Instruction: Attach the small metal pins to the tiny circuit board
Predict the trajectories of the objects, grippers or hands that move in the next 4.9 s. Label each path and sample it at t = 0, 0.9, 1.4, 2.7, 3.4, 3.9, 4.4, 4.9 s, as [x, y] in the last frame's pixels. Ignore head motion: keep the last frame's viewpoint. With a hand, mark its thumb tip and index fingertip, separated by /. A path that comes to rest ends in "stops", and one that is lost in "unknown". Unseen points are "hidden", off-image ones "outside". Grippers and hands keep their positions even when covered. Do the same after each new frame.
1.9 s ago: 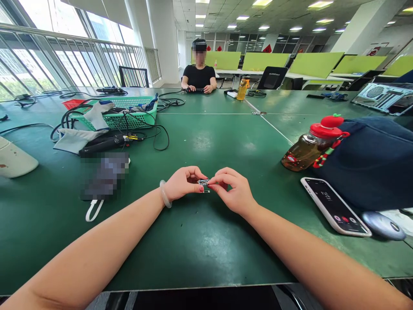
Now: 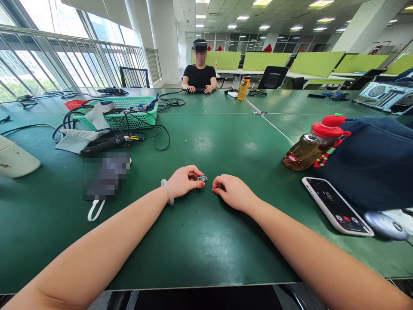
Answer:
left hand: [206, 185]/[203, 178] [210, 194]/[207, 185] [208, 188]/[206, 180] [154, 169]/[150, 167] [208, 174]/[211, 173] [205, 173]/[208, 175] [211, 188]/[216, 176] [212, 187]/[216, 177]
right hand: [215, 190]/[215, 191] [213, 182]/[211, 186] [211, 184]/[210, 181] [213, 185]/[212, 187] [209, 192]/[208, 185] [211, 190]/[210, 192] [215, 183]/[212, 183] [214, 182]/[213, 184]

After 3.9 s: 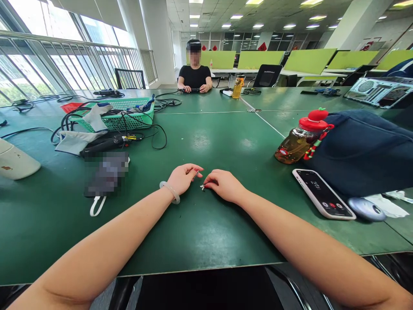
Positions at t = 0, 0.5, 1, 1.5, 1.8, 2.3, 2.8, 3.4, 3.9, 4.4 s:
left hand: [200, 168]/[203, 171] [206, 181]/[210, 170] [206, 181]/[211, 172] [196, 178]/[203, 172] [200, 177]/[203, 173] [199, 179]/[203, 171] [207, 187]/[203, 179] [200, 181]/[197, 175] [200, 183]/[198, 177] [202, 186]/[200, 179]
right hand: [206, 184]/[205, 186] [209, 177]/[207, 178] [208, 176]/[208, 178] [209, 183]/[205, 183] [209, 181]/[206, 183] [209, 179]/[209, 182] [206, 179]/[204, 181] [204, 187]/[203, 189] [205, 187]/[205, 190] [209, 183]/[208, 186]

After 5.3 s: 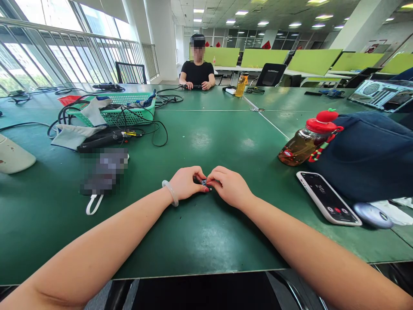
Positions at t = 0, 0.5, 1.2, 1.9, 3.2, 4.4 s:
tiny blue circuit board: [204, 183] [196, 172] [201, 173] [201, 174] [204, 180] [204, 177]
left hand: [209, 190]/[203, 182] [199, 179]/[195, 174] [205, 180]/[198, 174] [205, 181]/[199, 175] [208, 188]/[201, 180] [206, 183]/[210, 177]
right hand: [211, 180]/[208, 184] [208, 186]/[204, 185] [210, 177]/[207, 176] [207, 189]/[207, 182] [213, 177]/[212, 180] [202, 184]/[208, 184]

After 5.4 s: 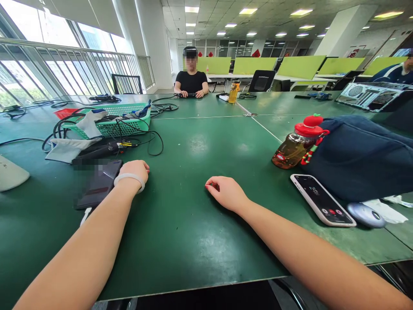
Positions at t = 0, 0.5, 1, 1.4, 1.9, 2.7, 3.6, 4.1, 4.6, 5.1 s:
tiny blue circuit board: hidden hidden hidden hidden [193, 177] [200, 183] [190, 178] [193, 179] [193, 180] [198, 183]
left hand: [148, 171]/[150, 171] [180, 169]/[186, 167] [201, 175]/[205, 175] [192, 173]/[197, 176] [195, 179]/[200, 177] [200, 189]/[209, 174] [193, 182]/[200, 173] [197, 182]/[202, 181] [197, 183]/[201, 183] [202, 188]/[203, 183]
right hand: [208, 186]/[208, 189] [206, 191]/[205, 187] [205, 190]/[200, 184] [201, 196]/[199, 193] [205, 184]/[205, 183] [206, 184]/[206, 181] [204, 193]/[204, 193] [208, 191]/[207, 194] [210, 189]/[209, 193] [209, 182]/[207, 185]

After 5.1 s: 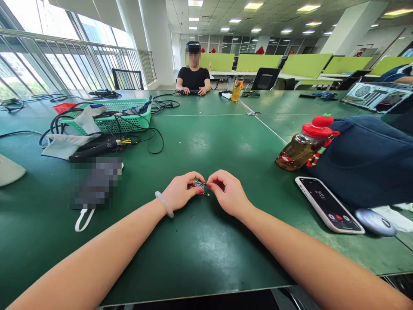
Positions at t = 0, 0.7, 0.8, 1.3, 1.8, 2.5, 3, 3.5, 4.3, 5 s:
small metal pin strip: [207, 195] [207, 195] [207, 195] [205, 205] [208, 205] hidden hidden [209, 199] hidden hidden
left hand: [203, 190]/[205, 184] [200, 186]/[200, 180] [198, 185]/[197, 179] [200, 187]/[200, 180] [200, 187]/[199, 180] [201, 187]/[200, 179] [202, 190]/[201, 182] [202, 193]/[200, 185] [204, 198]/[201, 190] [203, 190]/[202, 182]
right hand: [210, 184]/[208, 187] [208, 188]/[205, 187] [206, 196]/[205, 193] [205, 202]/[204, 200] [204, 188]/[202, 188] [205, 198]/[207, 189] [204, 200]/[207, 202] [212, 200]/[211, 200] [206, 188]/[204, 191] [206, 189]/[204, 183]

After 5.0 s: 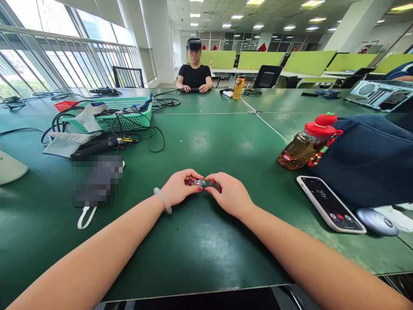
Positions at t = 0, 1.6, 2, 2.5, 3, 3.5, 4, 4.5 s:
right hand: [207, 188]/[206, 182] [202, 197]/[211, 199] [202, 194]/[207, 194] [205, 194]/[207, 193] [208, 187]/[205, 188] [210, 183]/[209, 186] [209, 184]/[209, 186] [212, 187]/[211, 187]

